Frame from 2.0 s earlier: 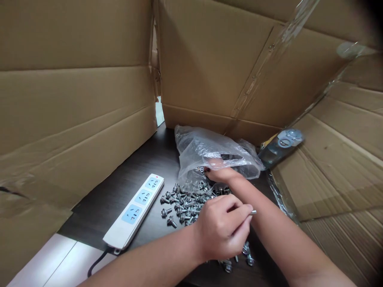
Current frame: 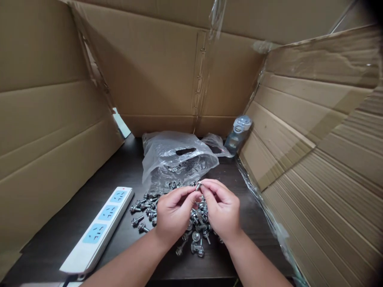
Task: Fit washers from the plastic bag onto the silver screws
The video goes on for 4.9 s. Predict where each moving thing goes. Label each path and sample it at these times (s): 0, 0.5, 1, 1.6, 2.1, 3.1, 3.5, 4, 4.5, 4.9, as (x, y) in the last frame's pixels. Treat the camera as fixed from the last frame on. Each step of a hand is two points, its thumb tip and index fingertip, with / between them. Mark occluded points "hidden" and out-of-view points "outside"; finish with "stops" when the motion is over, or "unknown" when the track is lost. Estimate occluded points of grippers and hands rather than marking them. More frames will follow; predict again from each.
silver screw: (197, 187) (193, 185) (189, 197) (189, 185) (197, 183) (197, 187) (200, 188) stops
flat silver washer: (199, 186) (193, 185) (187, 197) (186, 186) (197, 183) (197, 187) (199, 188) (198, 187) hidden hidden
small silver washer: hidden hidden hidden hidden (204, 183) (200, 187) (202, 188) (201, 187) (202, 190) (203, 190)
left hand: (199, 194)/(199, 190) (193, 189)/(192, 183) (189, 199)/(190, 191) (191, 189)/(193, 181) (197, 186)/(197, 183) (194, 189)/(199, 185) (196, 188)/(199, 186) (197, 189)/(198, 185) (197, 193)/(201, 187) (196, 194)/(202, 187)
right hand: (204, 188)/(200, 185) (198, 172)/(193, 172) unknown

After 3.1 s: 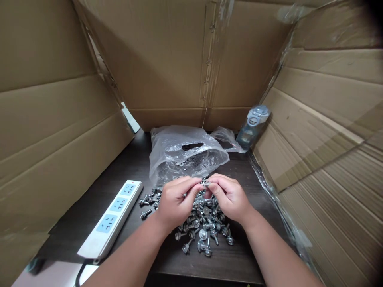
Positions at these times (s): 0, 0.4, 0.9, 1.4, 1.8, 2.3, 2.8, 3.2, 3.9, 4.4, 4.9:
right hand: (210, 184)/(206, 191) (216, 178)/(209, 190) (213, 182)/(207, 187) (212, 188)/(211, 194) (214, 192)/(209, 193) (213, 191)/(208, 192) (212, 191)/(209, 189) (208, 192)/(205, 183) (207, 189)/(206, 202) (210, 192)/(207, 197) (210, 190)/(206, 198)

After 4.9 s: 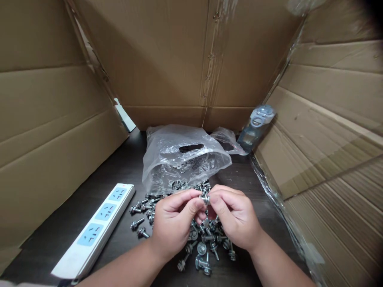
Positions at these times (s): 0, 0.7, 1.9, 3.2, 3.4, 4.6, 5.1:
right hand: (210, 201)/(206, 210) (211, 206)/(207, 201) (211, 202)/(206, 199) (208, 201)/(206, 213) (212, 203)/(208, 198) (210, 200)/(208, 213) (208, 202)/(207, 212)

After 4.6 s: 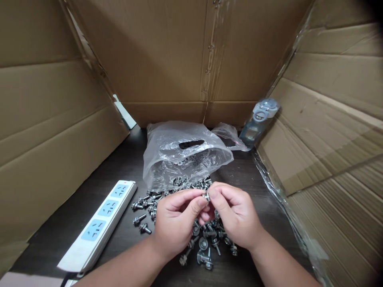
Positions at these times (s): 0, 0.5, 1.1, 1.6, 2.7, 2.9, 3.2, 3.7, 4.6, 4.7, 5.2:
silver screw: (206, 196) (205, 195) (207, 196) (206, 197) (207, 197) (209, 195) (210, 197) (213, 205) (211, 196) stops
small silver washer: (207, 196) (206, 195) (207, 197) (207, 197) (207, 197) (207, 195) (208, 197) (214, 205) (212, 197) (211, 198) (208, 198)
left hand: (203, 200)/(208, 194) (203, 199)/(207, 193) (205, 202)/(211, 195) (206, 202)/(210, 196) (207, 202)/(213, 196) (204, 199)/(209, 191) (205, 203)/(216, 193) (207, 213)/(221, 200) (204, 203)/(212, 195) (204, 203)/(210, 196) (203, 204)/(209, 201)
right hand: (210, 196)/(208, 210) (209, 198)/(207, 209) (210, 197)/(210, 212) (211, 197)/(211, 210) (209, 197)/(209, 215) (212, 199)/(208, 199) (209, 202)/(209, 209) (209, 195)/(219, 212) (216, 191)/(210, 198) (216, 197)/(209, 196) (214, 200)/(207, 195)

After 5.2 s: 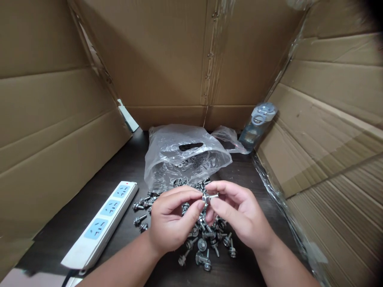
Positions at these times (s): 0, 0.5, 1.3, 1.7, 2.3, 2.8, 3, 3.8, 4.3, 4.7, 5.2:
silver screw: (209, 197) (210, 205) (206, 201) (210, 194) (221, 196) (228, 197) stops
small silver washer: (206, 198) (210, 205) (206, 201) (210, 194) hidden hidden hidden hidden hidden hidden hidden
large clear plastic bag of washers: (184, 155) (184, 155) (184, 155) (184, 155) (184, 155) (184, 155) (184, 155) (184, 155) (184, 155) (188, 157) (191, 160)
left hand: (202, 204)/(207, 200) (204, 210)/(213, 206) (206, 209)/(210, 204) (209, 214)/(207, 191) (180, 173)/(188, 179) (171, 180)/(164, 204) (172, 197)/(160, 220) (173, 196)/(166, 180) (176, 176)/(127, 138) (181, 160)/(145, 125) (132, 167)/(145, 116)
right hand: (212, 200)/(205, 195) (209, 197)/(213, 216) (208, 196)/(213, 217) (212, 189)/(216, 211) (210, 183)/(210, 188) (208, 183)/(217, 197) (233, 189)/(247, 208) (246, 182)/(254, 198) (247, 176)/(254, 191) (253, 174)/(259, 189) (248, 175)/(255, 191)

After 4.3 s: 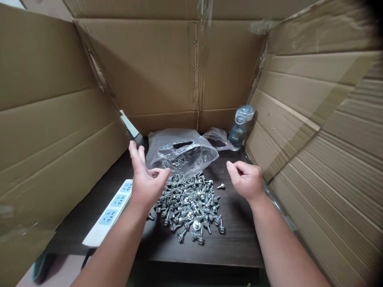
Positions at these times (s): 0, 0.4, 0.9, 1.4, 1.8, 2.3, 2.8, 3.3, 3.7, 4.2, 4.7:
left hand: (171, 168)/(133, 140) (175, 156)/(146, 130) (140, 154)/(145, 123) (101, 124)/(137, 105) (116, 131)/(146, 111) (153, 152)/(141, 119) (98, 185)/(117, 151) (148, 241)/(151, 219) (156, 242)/(145, 213) (171, 247)/(150, 212) (191, 266)/(197, 234)
right hand: (228, 165)/(235, 177) (233, 163)/(239, 176) (230, 165)/(236, 177) (221, 168)/(231, 180) (215, 170)/(225, 181) (217, 170)/(227, 182) (217, 172)/(226, 184) (218, 175)/(225, 184) stops

